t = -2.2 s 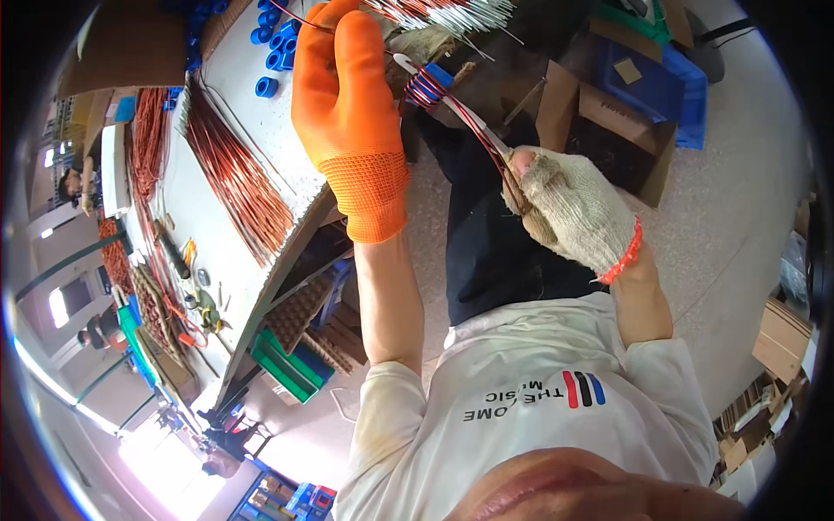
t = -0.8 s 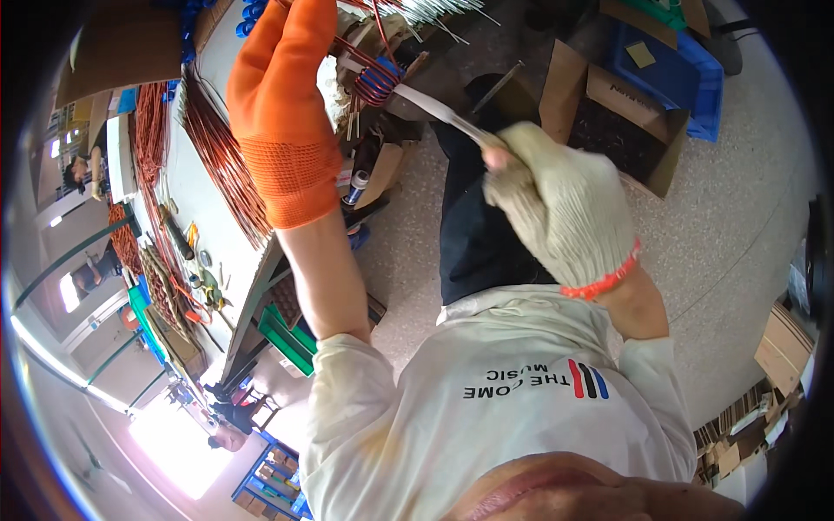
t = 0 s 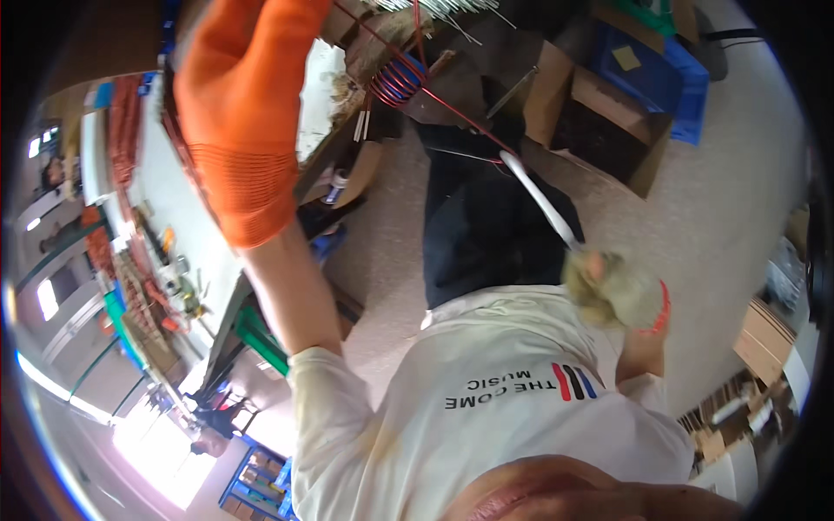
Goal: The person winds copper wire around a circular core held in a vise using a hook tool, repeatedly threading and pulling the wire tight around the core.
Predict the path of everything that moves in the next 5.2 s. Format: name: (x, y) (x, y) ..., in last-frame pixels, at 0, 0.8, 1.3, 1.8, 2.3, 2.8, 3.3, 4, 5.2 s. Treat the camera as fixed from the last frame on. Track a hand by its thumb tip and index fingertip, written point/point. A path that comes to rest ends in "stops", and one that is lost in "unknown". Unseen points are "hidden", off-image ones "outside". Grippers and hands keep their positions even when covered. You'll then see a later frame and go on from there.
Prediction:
white-tipped hook tool: (563, 231) (583, 258) (480, 162) (598, 242) (472, 110) (682, 104) (570, 125) (542, 72) (614, 114)
blue ring core wound with copper wire: (397, 81) (397, 81) (397, 81) (397, 81) (397, 81) (397, 81) (366, 60) (394, 109) hidden
metal vise handle: (512, 91) (512, 91) (512, 91) (512, 91) (512, 91) (512, 91) (512, 91) (512, 91) (502, 111)
left hand: outside outside outside (324, 105)/outside (399, 106)/(425, 37) (438, 78)/outside (417, 82)/(388, 17) (319, 146)/(350, 101) (384, 117)/(355, 83)
right hand: (601, 256)/(587, 293) (613, 275)/(603, 307) (509, 186)/(508, 211) (619, 238)/(611, 272) (493, 133)/(492, 89) (596, 144)/(581, 152) (575, 155)/(553, 167) (438, 93)/(454, 56) (501, 153)/(495, 114)

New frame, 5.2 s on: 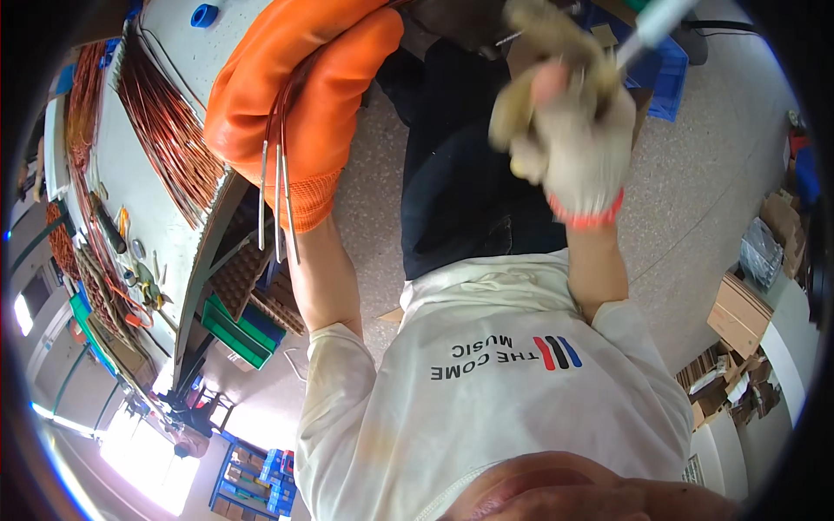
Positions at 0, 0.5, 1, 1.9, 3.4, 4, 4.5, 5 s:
white-tipped hook tool: (628, 52) (522, 26) (585, 7) (565, 30) (531, 55) (594, 220) (501, 78) (525, 74)
metal vise handle: (511, 38) hidden hidden outside hidden hidden hidden hidden
left hand: (379, 31)/outside (357, 6)/outside (364, 25)/outside outside unknown
right hand: (507, 85)/(497, 48) (466, 73)/(490, 33) (515, 49)/(505, 9) (539, 65)/(525, 74) (533, 88)/(565, 105) (602, 240)/(599, 250) (519, 114)/(509, 152) (526, 51)/(532, 12)

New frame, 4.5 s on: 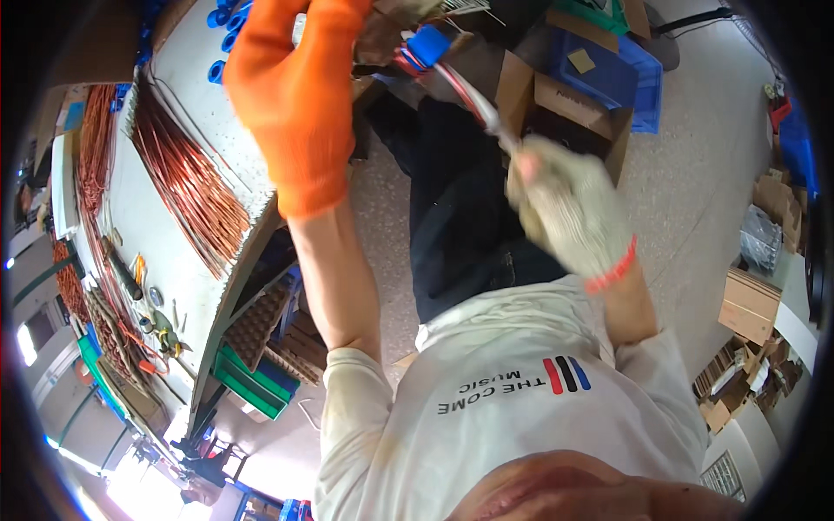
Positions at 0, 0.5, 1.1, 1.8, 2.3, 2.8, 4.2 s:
white-tipped hook tool: (499, 130) (521, 126) outside (489, 101) (490, 105) (511, 159) (491, 137)
left hand: outside (416, 83)/outside (442, 77)/outside outside outside outside outside
right hand: (518, 162)/(511, 195) (520, 104)/(523, 69) (410, 14)/outside (502, 133)/(517, 139) (517, 135)/(511, 170) (524, 194)/(526, 214) (503, 168)/(499, 192)

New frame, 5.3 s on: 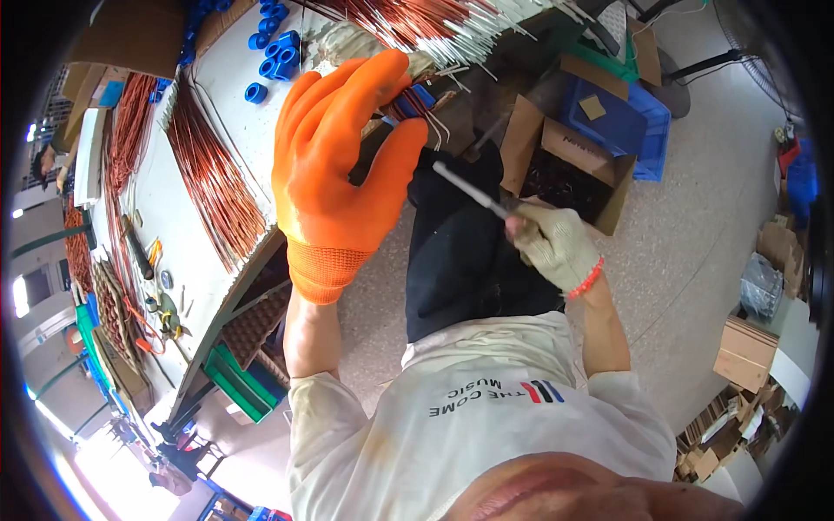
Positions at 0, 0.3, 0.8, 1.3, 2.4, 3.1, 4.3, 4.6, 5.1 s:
white-tipped hook tool: (493, 206) (500, 92) outside (552, 92) (480, 150) (488, 172) (563, 33) (597, 35) (586, 36)
blue ring core wound with copper wire: (412, 102) (400, 99) outside hidden hidden hidden hidden hidden hidden
blue ring core: (255, 92) (255, 92) (255, 92) (249, 103) (413, 105) stops
metal vise handle: (493, 128) hidden hidden hidden (445, 172) (421, 196) (488, 134) stops
left hand: (403, 126)/(397, 65) (396, 125)/(368, 64) (243, 95)/(236, 77) (246, 107)/(239, 93) (408, 132)/(411, 66) (420, 133)/(428, 85) (386, 216)/(369, 174) (386, 218)/(380, 179) (396, 224)/(388, 187)
right hand: (516, 222)/(519, 227) (460, 159)/(481, 122) outside (528, 124)/(524, 124) (450, 194)/(443, 197) (418, 218)/(415, 214) (538, 56)/(531, 54) (566, 52)/(559, 46) (563, 55)/(552, 55)

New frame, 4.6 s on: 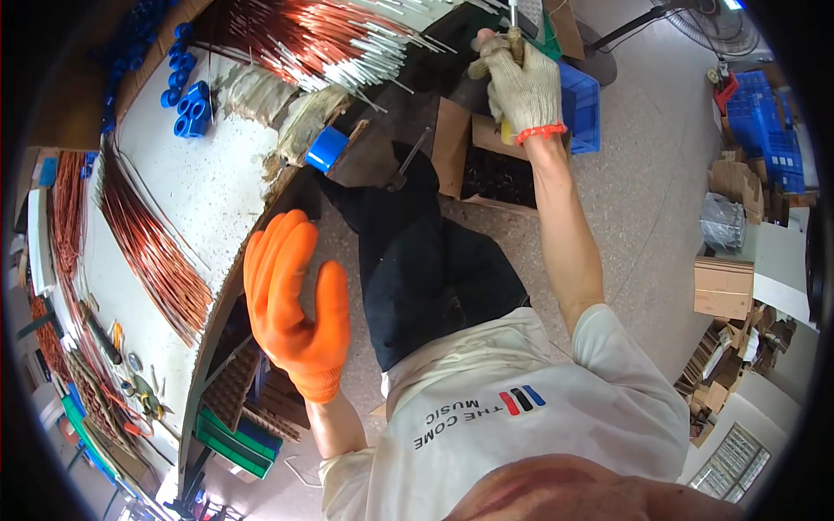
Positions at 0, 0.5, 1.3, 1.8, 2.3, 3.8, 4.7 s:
white-tipped hook tool: (513, 21) (501, 25) (526, 63) (534, 38) (669, 210) (467, 206) (439, 106)
few copper wire strands with tinned ends: hidden (422, 25) (462, 50) (433, 16) (490, 79) (352, 200) (355, 145)
left hand: (324, 267)/(307, 229) (336, 268)/(319, 234) (402, 269)/(403, 236) (462, 271)/(458, 240) (509, 110)/(513, 108) (353, 225)/(352, 188) (275, 162)/(261, 140)
right hand: (482, 46)/(474, 41) (479, 50)/(467, 53) (497, 72)/(490, 76) (497, 70)/(491, 69) (603, 214)/(593, 218) (416, 237)/(408, 222) (411, 130)/(406, 130)

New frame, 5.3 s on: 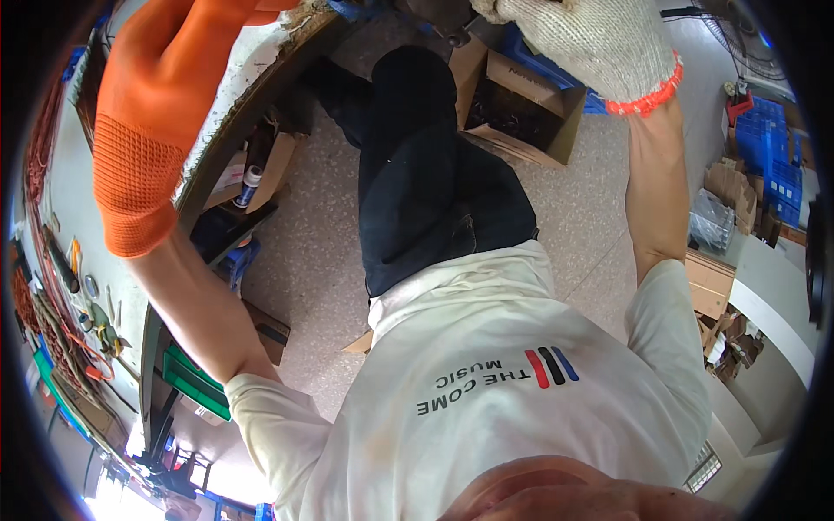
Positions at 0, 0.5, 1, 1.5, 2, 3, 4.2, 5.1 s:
white-tipped hook tool: hidden hidden (422, 115) (467, 58) (502, 18) (464, 8) (581, 227) (562, 187)
few copper wire strands with tinned ends: hidden hidden (438, 61) outside outside outside outside (452, 26)
left hand: outside outside (380, 13)/(358, 31) outside/(374, 23) outside outside/(360, 9) (369, 5)/(348, 21) (370, 13)/(355, 22)
right hand: outside outside (460, 64)/(447, 29) outside (521, 58)/(536, 62) (477, 38)/(506, 42) (585, 250)/(580, 256) (569, 206)/(561, 227)

